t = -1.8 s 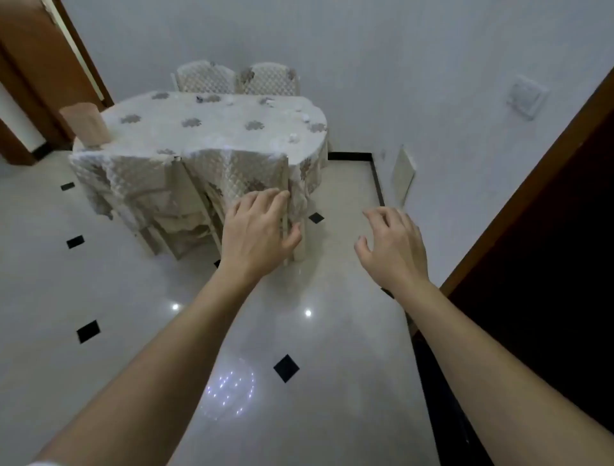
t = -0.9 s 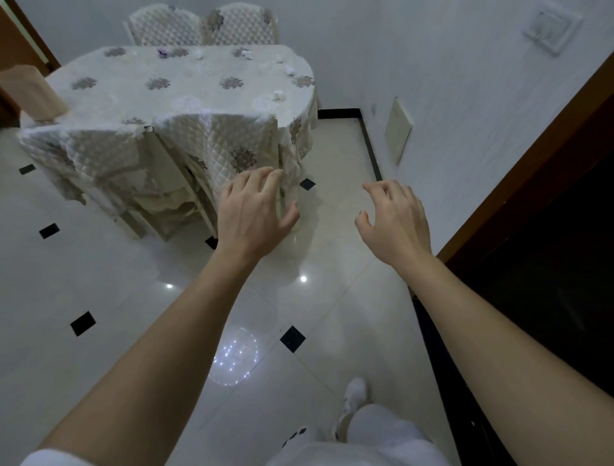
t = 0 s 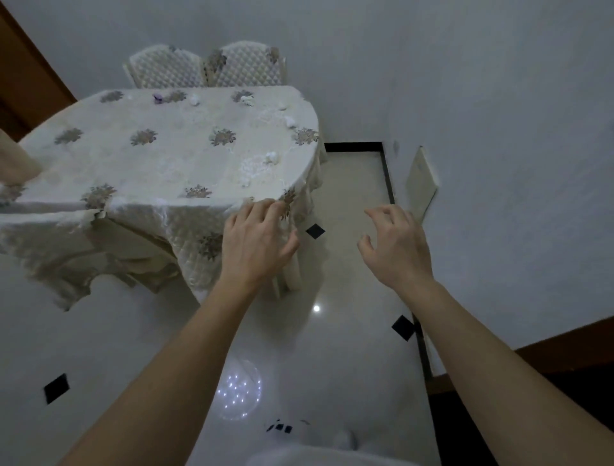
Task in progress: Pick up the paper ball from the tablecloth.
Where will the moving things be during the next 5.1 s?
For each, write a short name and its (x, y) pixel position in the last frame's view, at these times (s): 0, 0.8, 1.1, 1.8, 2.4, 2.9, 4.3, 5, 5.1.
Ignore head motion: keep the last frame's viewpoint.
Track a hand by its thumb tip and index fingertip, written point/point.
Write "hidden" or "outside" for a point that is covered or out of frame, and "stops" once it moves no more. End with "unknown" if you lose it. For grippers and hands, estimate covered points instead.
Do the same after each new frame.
crumpled white paper ball: (272, 158) (272, 158) (272, 158) (272, 158) (272, 158) (270, 155) (237, 81) (235, 151) (236, 170)
crumpled white paper ball: (290, 122) (290, 122) (290, 122) (290, 122) (290, 122) (287, 124) (258, 62) (228, 120) (222, 134)
left hand: (293, 231)/(279, 207) (288, 113)/(279, 104) (284, 104)/(276, 96) (272, 102)/(262, 101) (271, 137)/(259, 140) (277, 147)/(262, 152) (241, 75)/(237, 79) (241, 141)/(236, 143) (240, 158)/(237, 161)
right hand: (369, 237)/(372, 216) (336, 123)/(337, 116) (327, 110)/(326, 104) (296, 83)/(289, 77) (293, 109)/(284, 105) (293, 125)/(286, 120) (260, 62)/(261, 63) (233, 122)/(232, 118) (228, 134)/(226, 132)

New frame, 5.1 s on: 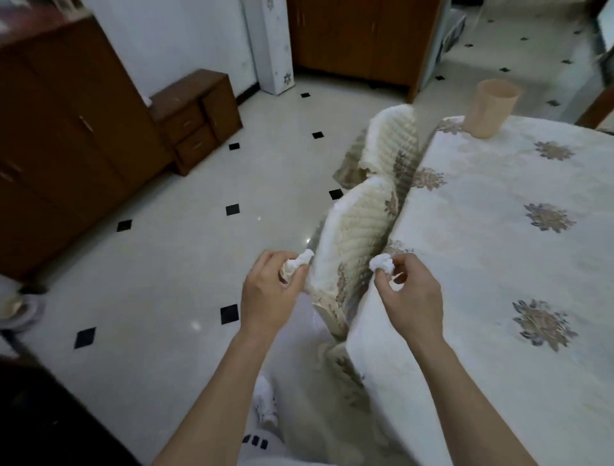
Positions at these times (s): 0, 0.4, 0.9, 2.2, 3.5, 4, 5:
crumpled white paper ball: (296, 264) (213, 215) (193, 180) (301, 77) (435, 44) (494, 70) (495, 116)
crumpled white paper ball: (382, 263) (265, 202) (236, 165) (329, 65) (458, 25) (500, 37) (508, 46)
left hand: (303, 268)/(298, 263) (206, 209)/(204, 209) (183, 168)/(181, 169) (299, 58)/(297, 58) (438, 18)/(434, 17) (497, 31)/(492, 32) (507, 58)/(533, 59)
right hand: (381, 271)/(387, 270) (263, 208)/(270, 204) (236, 171)/(238, 169) (329, 69)/(329, 68) (455, 32)/(456, 29) (497, 47)/(499, 47) (503, 58)/(510, 63)

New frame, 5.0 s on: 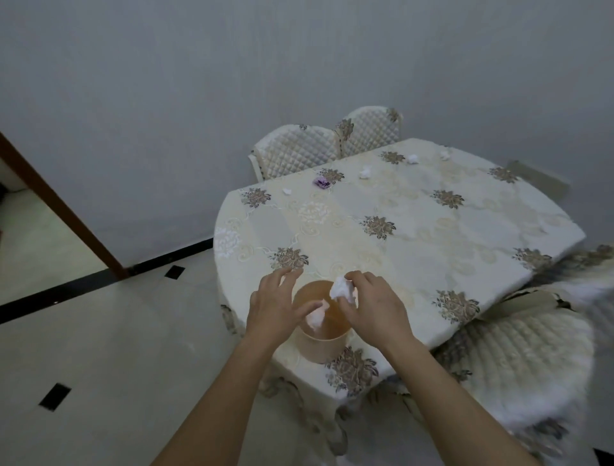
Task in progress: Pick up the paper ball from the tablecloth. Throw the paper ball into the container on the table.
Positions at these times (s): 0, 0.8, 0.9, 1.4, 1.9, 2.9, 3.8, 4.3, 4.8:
crumpled white paper ball: (342, 289) (333, 335) (333, 335) hidden hidden hidden hidden hidden hidden
left hand: (320, 302)/(301, 271) (309, 265)/(296, 240) (315, 261)/(303, 235) (407, 287)/(405, 257) (585, 402)/(585, 361) outside outside outside outside
right hand: (342, 297)/(347, 282) (341, 267)/(346, 241) (348, 261)/(354, 236) (463, 314)/(481, 290) outside outside outside outside outside

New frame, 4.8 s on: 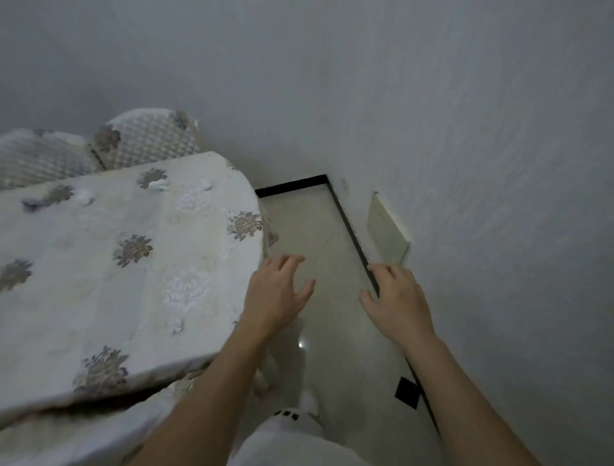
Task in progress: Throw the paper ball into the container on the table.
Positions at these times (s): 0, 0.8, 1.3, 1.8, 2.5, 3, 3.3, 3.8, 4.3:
small white paper ball: (177, 327) (177, 327) (177, 327) (170, 325) (187, 246) (189, 230) (188, 233) (172, 228) (106, 176)
crumpled white paper ball: (205, 184) (205, 184) (205, 184) (205, 184) (205, 184) (200, 186) (203, 190) (192, 175) (137, 134)
left hand: (313, 279)/(302, 259) (200, 245)/(189, 243) (171, 321)/(157, 329) (174, 323)/(165, 324) (188, 245)/(187, 245) (191, 226)/(186, 227) (187, 229)/(187, 231) (170, 219)/(166, 222) (108, 173)/(106, 173)
right hand: (366, 292)/(372, 271) (233, 228)/(228, 218) (203, 252)/(192, 249) (221, 254)/(201, 249) (225, 197)/(216, 193) (201, 186)/(194, 182) (208, 189)/(206, 185) (189, 175)/(194, 171) (132, 136)/(143, 129)

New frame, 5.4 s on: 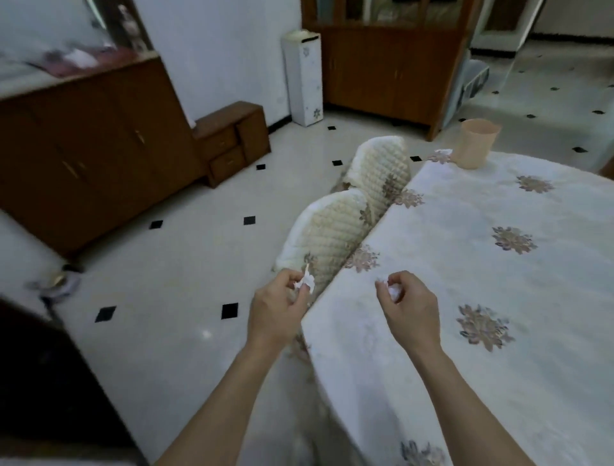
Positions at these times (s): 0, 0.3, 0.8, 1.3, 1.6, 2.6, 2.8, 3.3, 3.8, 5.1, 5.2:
small white paper ball: (305, 282) (204, 300) (127, 243) (127, 199) (154, 172) (268, 102) (281, 87) (315, 78) (370, 63) (497, 75) (498, 80)
crumpled white paper ball: (390, 289) (292, 279) (197, 232) (187, 204) (204, 179) (300, 115) (309, 101) (338, 94) (388, 85) (488, 95) (483, 96)
left hand: (306, 283)/(306, 285) (208, 295)/(205, 303) (128, 240)/(128, 250) (129, 198)/(128, 205) (155, 171)/(153, 177) (269, 101)/(267, 105) (281, 86)/(279, 90) (316, 76)/(314, 81) (371, 61)/(368, 65) (496, 75)/(493, 77) (496, 81)/(495, 80)
right hand: (381, 285)/(387, 292) (282, 279)/(291, 286) (187, 228)/(195, 238) (179, 200)/(184, 209) (198, 174)/(202, 182) (297, 109)/(297, 117) (307, 95)/(306, 102) (336, 88)/(334, 94) (387, 79)/(385, 85) (492, 88)/(486, 88) (487, 90)/(477, 89)

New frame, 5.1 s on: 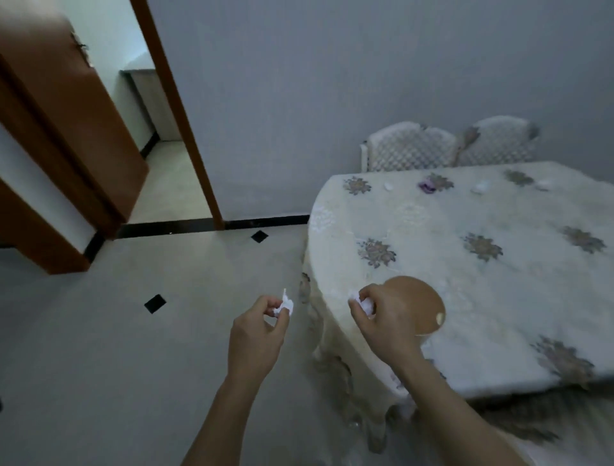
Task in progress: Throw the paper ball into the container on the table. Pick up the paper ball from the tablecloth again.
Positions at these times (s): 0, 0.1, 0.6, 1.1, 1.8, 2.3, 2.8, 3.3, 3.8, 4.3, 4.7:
small white paper ball: (285, 306) (313, 297) (405, 285) (417, 280) hidden hidden hidden hidden hidden hidden hidden
crumpled white paper ball: (363, 305) (393, 306) (477, 323) (444, 287) hidden hidden hidden hidden hidden hidden hidden
left hand: (287, 307)/(285, 315) (316, 300)/(313, 304) (406, 289)/(406, 292) (414, 284)/(410, 270) (431, 282)/(421, 258) (520, 286)/(512, 257) outside outside outside outside outside
right hand: (354, 298)/(362, 309) (387, 299)/(398, 318) (468, 316)/(475, 327) (439, 286)/(443, 286) (458, 294)/(463, 273) (564, 311)/(577, 288) outside outside outside outside outside

